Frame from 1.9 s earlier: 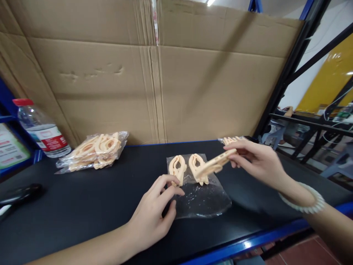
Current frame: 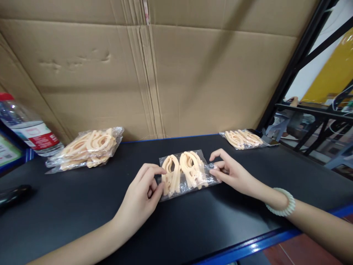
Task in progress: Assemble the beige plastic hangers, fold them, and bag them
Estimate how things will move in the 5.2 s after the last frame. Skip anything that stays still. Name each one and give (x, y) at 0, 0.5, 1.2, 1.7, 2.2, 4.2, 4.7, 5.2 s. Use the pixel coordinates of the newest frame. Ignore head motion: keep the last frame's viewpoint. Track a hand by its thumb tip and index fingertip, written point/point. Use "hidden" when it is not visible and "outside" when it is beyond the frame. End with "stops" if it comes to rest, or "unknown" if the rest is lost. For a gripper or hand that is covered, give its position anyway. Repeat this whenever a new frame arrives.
clear bag of folded hangers: (186, 174) (186, 172) (198, 175) (264, 170) (241, 134) stops
clear plastic bag: (88, 143) (88, 143) (88, 143) (88, 143) (88, 143) hidden hidden (146, 133)
stack of bagged hangers: (84, 155) (84, 155) (84, 155) (84, 155) (84, 155) hidden (137, 147) (137, 147)
left hand: (163, 182)/(167, 179) (168, 201)/(177, 194) (168, 197)/(178, 200) (230, 152)/(230, 158) (233, 136)/(231, 134) unknown
right hand: (211, 172)/(211, 166) (214, 190)/(205, 177) (237, 170)/(233, 177) (287, 130)/(280, 138) (246, 117)/(249, 115) (174, 140)/(173, 142) unknown

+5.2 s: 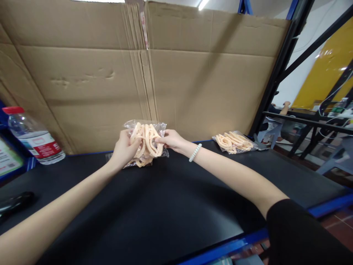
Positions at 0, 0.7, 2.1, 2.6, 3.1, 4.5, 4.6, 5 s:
clear plastic bag: (146, 141) (186, 182) (169, 172) (126, 145) hidden (125, 147) stops
beige folding hanger: hidden hidden (184, 160) (195, 161) (195, 161) (197, 161) (198, 160) (198, 153)
beige folding hanger: hidden hidden hidden (194, 166) (194, 166) (197, 165) (197, 165) (197, 157)
folded beige hanger: hidden hidden hidden (167, 163) (172, 162) (173, 159) (174, 158) (177, 145)
folded beige hanger: hidden hidden hidden (161, 170) (159, 172) (162, 168) (160, 162) (160, 146)
folded beige hanger: hidden hidden (178, 189) (175, 180) (173, 190) (177, 187) (178, 174) (166, 151)
right hand: (155, 142)/(158, 139) (208, 152)/(197, 156) (206, 158)/(199, 160) (197, 162)/(193, 160) (196, 164)/(192, 160) (204, 168)/(196, 154) (203, 166)/(196, 154) (204, 159)/(201, 148)

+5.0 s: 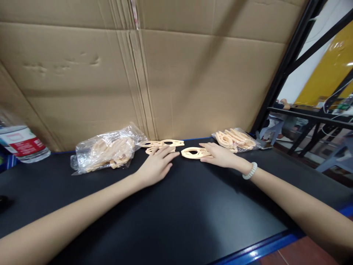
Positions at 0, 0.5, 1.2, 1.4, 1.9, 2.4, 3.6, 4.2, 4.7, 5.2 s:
beige folding hanger: (195, 152) (190, 148) (173, 182) (160, 180) (171, 180) (164, 205) (156, 182) (159, 194) (169, 190) (172, 186)
beige folding hanger: (194, 155) (192, 154) (188, 151) stops
small beige hanger end piece: hidden hidden hidden hidden hidden hidden (197, 172) (190, 165) stops
left hand: (170, 163)/(179, 155) (167, 203)/(181, 192) (167, 188)/(168, 189) (151, 179)/(153, 183) (161, 189)/(164, 193) (173, 191)/(177, 192) (156, 165)/(162, 159) (162, 167)/(163, 156) (168, 182)/(171, 173) (167, 176)/(170, 180)
right hand: (201, 158)/(199, 146) (193, 151)/(191, 144) (181, 181)/(176, 171) (184, 173)/(182, 173) (186, 167)/(191, 165) (179, 185)/(178, 185) (200, 180)/(189, 157) (174, 217)/(166, 210) (177, 195)/(178, 194) (179, 189)/(185, 196)

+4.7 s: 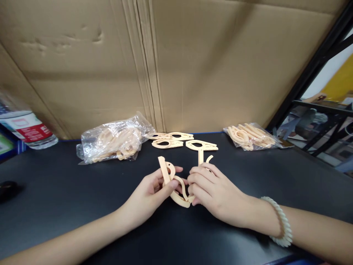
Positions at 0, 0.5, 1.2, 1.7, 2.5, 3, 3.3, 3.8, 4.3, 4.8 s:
beige folding hanger: (181, 188) (185, 184) (164, 177) (163, 176) (164, 177) (169, 179) (175, 184) (169, 179) (175, 185) (181, 195)
small beige hanger end piece: (210, 161) (210, 161) (210, 161) (210, 161) (209, 154) (211, 160) stops
curved beige hanger arm: hidden hidden (206, 161) (193, 170) (199, 163) (197, 160) stops
small beige hanger end piece: hidden hidden hidden hidden hidden hidden hidden (202, 179) (208, 198) (201, 197)
left hand: (181, 180)/(183, 169) (180, 173)/(181, 177) (168, 164)/(171, 174) (168, 163)/(170, 173) (168, 164)/(171, 174) (176, 173)/(178, 171) (181, 182)/(183, 169) (172, 175)/(177, 165) (176, 186)/(182, 176) (177, 196)/(184, 191)
right hand: (189, 195)/(191, 193) (192, 188)/(197, 196) (207, 172)/(197, 177) (205, 184)/(199, 175) (202, 182)/(199, 181) (198, 189)/(183, 178) (194, 200)/(180, 198) (198, 169)/(190, 168) (190, 179)/(189, 189) (190, 196)/(197, 215)

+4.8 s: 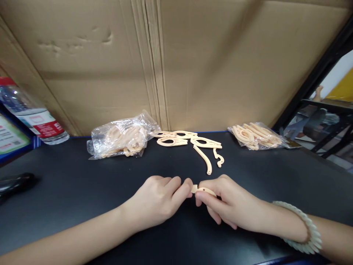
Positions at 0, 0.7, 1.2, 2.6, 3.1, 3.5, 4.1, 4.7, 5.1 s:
beige folding hanger: (188, 190) (159, 190) (168, 183) (168, 184) (176, 167) (168, 159) stops
small beige hanger end piece: (206, 191) (217, 148) (209, 156) (209, 156) (212, 160) (214, 162) (216, 166) (216, 165) (215, 162)
beige hanger hook: hidden hidden hidden (203, 190) (193, 169) (193, 169) (182, 156) stops
left hand: (183, 191)/(189, 186) (174, 161)/(172, 171) (169, 157)/(166, 165) (187, 203)/(187, 213) (176, 184)/(186, 186) (180, 191)/(192, 183) (186, 203)/(196, 180) (184, 204)/(197, 191) (184, 204)/(196, 192)
right hand: (196, 191)/(202, 210) (222, 152)/(213, 154) (207, 182)/(192, 176) (195, 199)/(198, 198) (205, 167)/(197, 162) (215, 174)/(215, 170) (217, 158)/(214, 157) (215, 145)/(214, 139) (216, 174)/(215, 169)

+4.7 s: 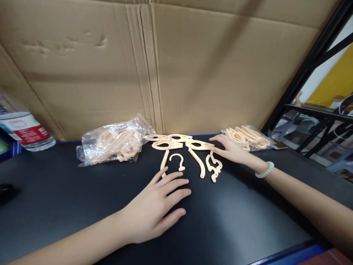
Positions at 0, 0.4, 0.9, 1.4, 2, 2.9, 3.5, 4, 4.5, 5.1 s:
beige folding hanger: (200, 146) (200, 146) (200, 146) (200, 146) (200, 144) (202, 202) (180, 171) (192, 184) (184, 194) (169, 224)
small beige hanger end piece: (217, 163) (216, 166) (216, 160) (215, 153) stops
small beige hanger end piece: (211, 168) (210, 165) (210, 161) (210, 154) stops
left hand: (181, 208)/(193, 195) (181, 209)/(193, 196) (175, 196)/(181, 186) (175, 196)/(175, 188) (176, 195)/(181, 194) (192, 212)/(191, 205) (163, 171)/(166, 174) (183, 199)/(188, 192) (188, 189)/(194, 189) (189, 194)/(186, 210)
right hand: (210, 148)/(209, 142) (211, 177)/(210, 172) (204, 174)/(201, 170) (200, 172)/(197, 170) (207, 145)/(209, 143) (202, 173)/(193, 170) (208, 158)/(211, 163) (200, 169)/(204, 168) (197, 180)/(195, 182) (197, 195)/(195, 206)

